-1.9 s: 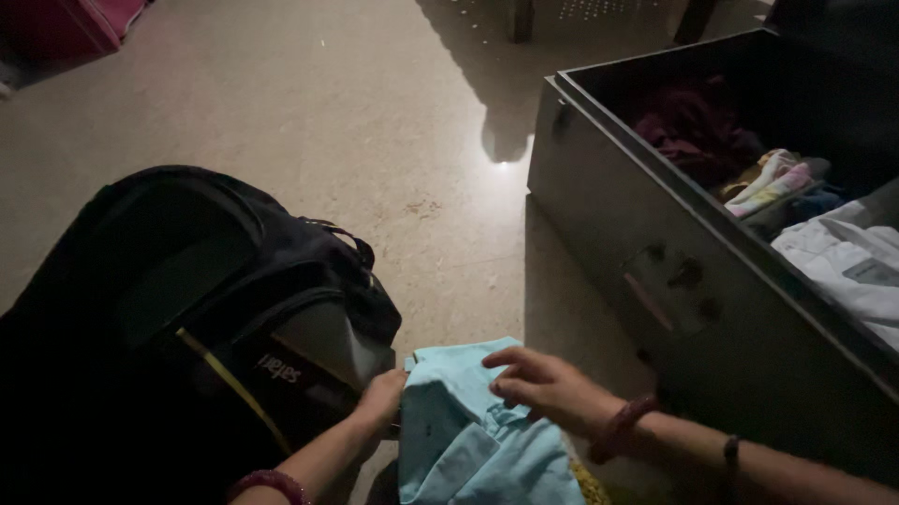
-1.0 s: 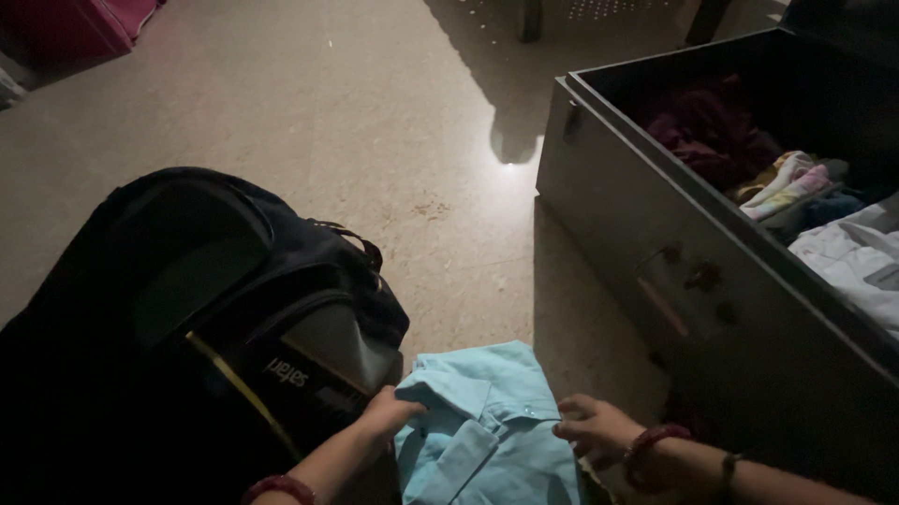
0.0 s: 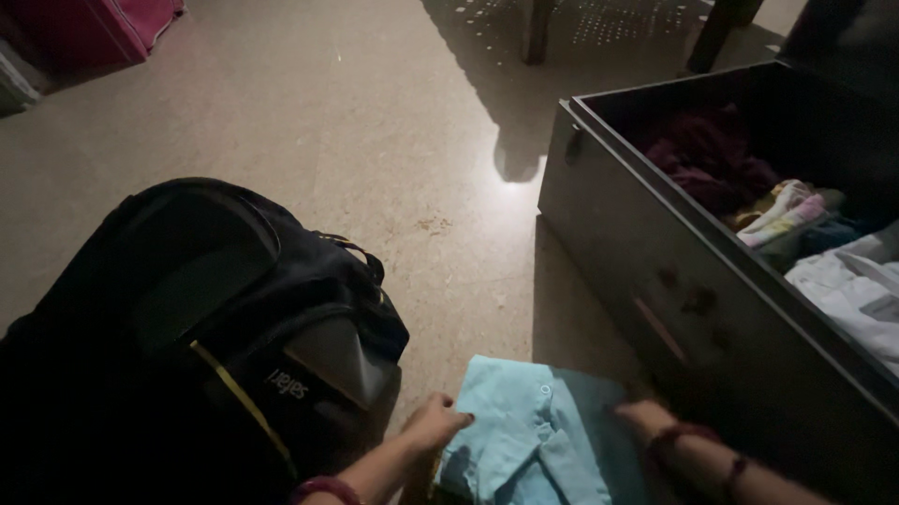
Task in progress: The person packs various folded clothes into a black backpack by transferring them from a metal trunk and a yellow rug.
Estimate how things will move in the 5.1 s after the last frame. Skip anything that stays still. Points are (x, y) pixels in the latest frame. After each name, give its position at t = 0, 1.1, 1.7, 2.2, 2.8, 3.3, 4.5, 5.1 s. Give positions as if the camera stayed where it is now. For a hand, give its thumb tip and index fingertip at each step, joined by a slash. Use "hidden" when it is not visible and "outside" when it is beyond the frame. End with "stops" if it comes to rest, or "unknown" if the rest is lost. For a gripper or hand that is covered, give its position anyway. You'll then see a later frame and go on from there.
light blue folded shirt: (541, 432) (555, 405) (546, 351) (369, 248) (202, 276) (206, 290) (241, 306) (263, 308)
left hand: (474, 416)/(448, 398) (485, 426)/(473, 371) (472, 352)/(474, 342) (224, 252)/(272, 222) (175, 293)/(192, 303) (160, 314)/(171, 323) (229, 303)/(219, 275) (241, 303)/(243, 304)
right hand: (615, 426)/(630, 410) (604, 413)/(605, 402) (610, 319)/(562, 319) (452, 112)/(443, 142) (137, 188)/(160, 162) (215, 253)/(183, 226) (227, 266)/(217, 256) (292, 279)/(305, 280)

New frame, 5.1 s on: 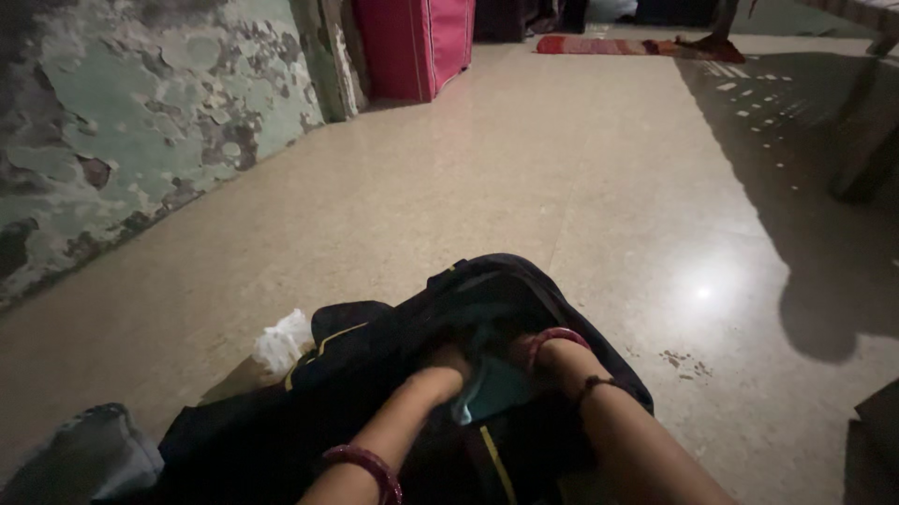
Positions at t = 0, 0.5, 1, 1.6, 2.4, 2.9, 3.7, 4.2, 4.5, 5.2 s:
light blue folded shirt: (487, 376) (502, 376) (464, 334) stops
left hand: (468, 360)/(464, 358) (478, 360)/(475, 352) (652, 317)/(659, 290) outside unknown
right hand: (529, 361)/(535, 364) (507, 337)/(502, 327) (678, 347)/(660, 303) outside unknown

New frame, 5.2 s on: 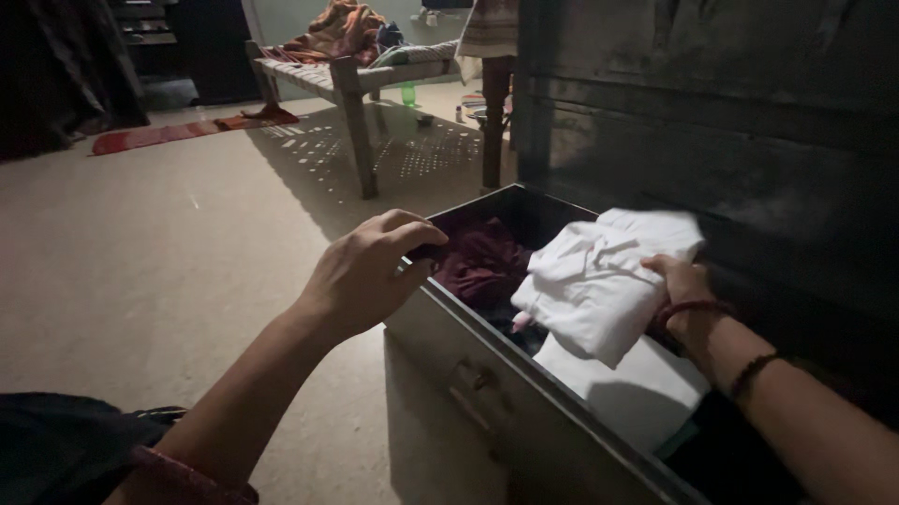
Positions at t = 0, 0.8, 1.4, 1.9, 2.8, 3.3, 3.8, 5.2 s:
white folded collared shirt: (607, 281) (490, 196) (384, 253) (329, 318) (101, 441) outside outside outside
left hand: (430, 267)/(441, 237) (393, 224)/(422, 241) (323, 279)/(327, 256) (248, 336)/(258, 300) outside outside outside outside
right hand: (647, 256)/(655, 262) (562, 198)/(562, 187) (528, 195)/(474, 205) (420, 262)/(405, 278) (175, 351)/(188, 324) (43, 414)/(66, 367) (4, 440)/outside (59, 451)/(44, 438)

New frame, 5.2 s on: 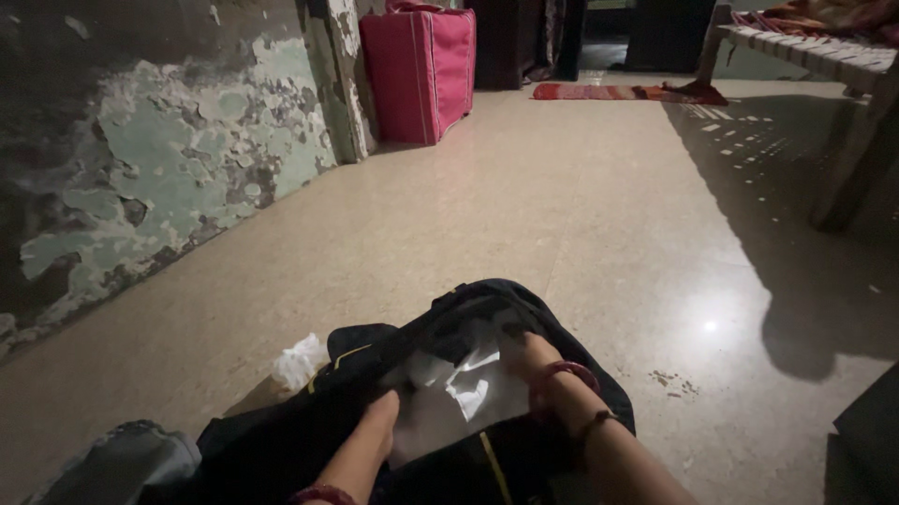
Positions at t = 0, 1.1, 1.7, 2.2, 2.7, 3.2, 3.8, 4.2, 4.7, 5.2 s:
white folded collared shirt: (457, 386) (465, 376) (462, 374) (466, 375) (448, 380) (457, 376) (515, 446) stops
left hand: (394, 384)/(405, 391) (422, 385)/(418, 381) (466, 394)/(450, 396) (465, 403)/(455, 403) (467, 420)/(442, 373) (454, 427)/(446, 394) (466, 371)/(450, 352) (640, 355)/(620, 317) outside unknown
right hand: (522, 358)/(512, 337) (514, 357)/(511, 338) (499, 377)/(505, 381) (504, 378)/(508, 370) (511, 402)/(497, 370) (507, 403)/(505, 367) (606, 367)/(596, 350) (892, 441)/(875, 413) outside unknown

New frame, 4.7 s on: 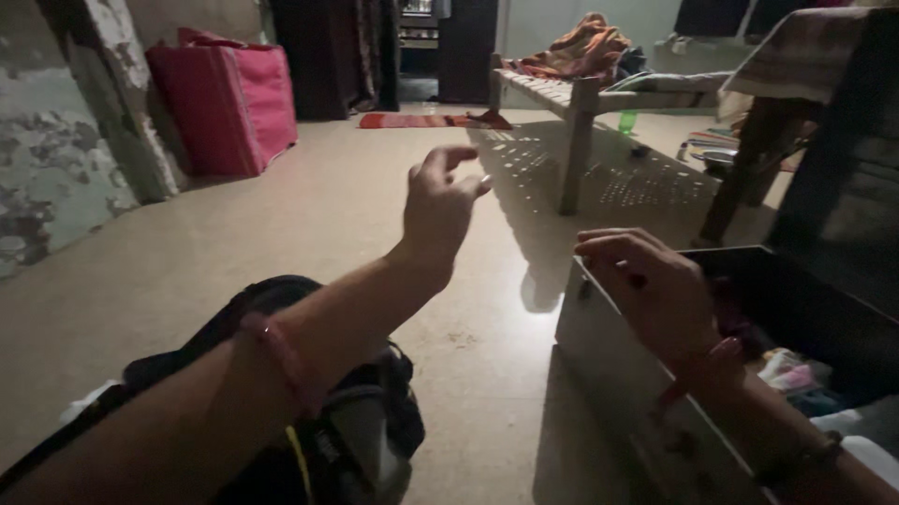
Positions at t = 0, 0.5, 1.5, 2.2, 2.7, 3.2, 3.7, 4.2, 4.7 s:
white folded trousers: (871, 456) (871, 456) (871, 456) outside outside outside outside (821, 379) (758, 401)
left hand: (479, 178)/(477, 154) (652, 122)/(634, 91) (851, 342)/(837, 307) (869, 431)/(862, 396) (859, 418)/(845, 383) (838, 396)/(831, 361) (790, 322)/(793, 325) (690, 320)/(710, 348) (653, 362)/(639, 377)
right hand: (591, 263)/(583, 248) (688, 237)/(672, 225) outside outside outside outside outside (721, 422)/(742, 357) (753, 396)/(770, 374)

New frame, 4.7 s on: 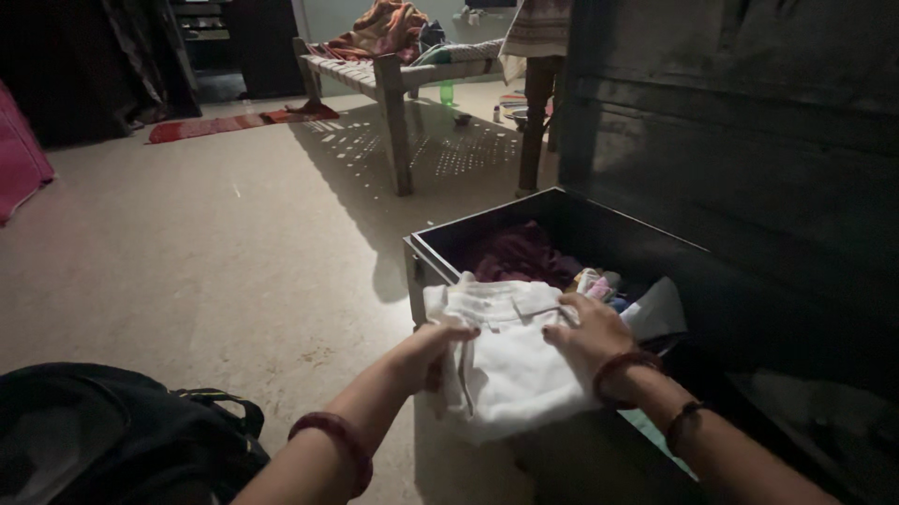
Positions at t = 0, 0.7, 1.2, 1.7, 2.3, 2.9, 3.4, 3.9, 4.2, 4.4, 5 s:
white folded trousers: (513, 355) (522, 355) (527, 357) (492, 320) (309, 325) (104, 408) (8, 462) outside outside outside outside
left hand: (471, 327)/(467, 343) (469, 337)/(470, 346) (476, 357)/(478, 338) (434, 329)/(419, 288) (247, 338)/(268, 305) (18, 440)/(35, 398) outside outside outside outside outside
right hand: (551, 332)/(563, 307) (574, 317)/(563, 334) (583, 317)/(570, 343) (545, 291)/(553, 268) (406, 281)/(418, 239) (194, 329)/(218, 289) (57, 362)/(111, 308) (3, 408)/(15, 385) outside outside outside

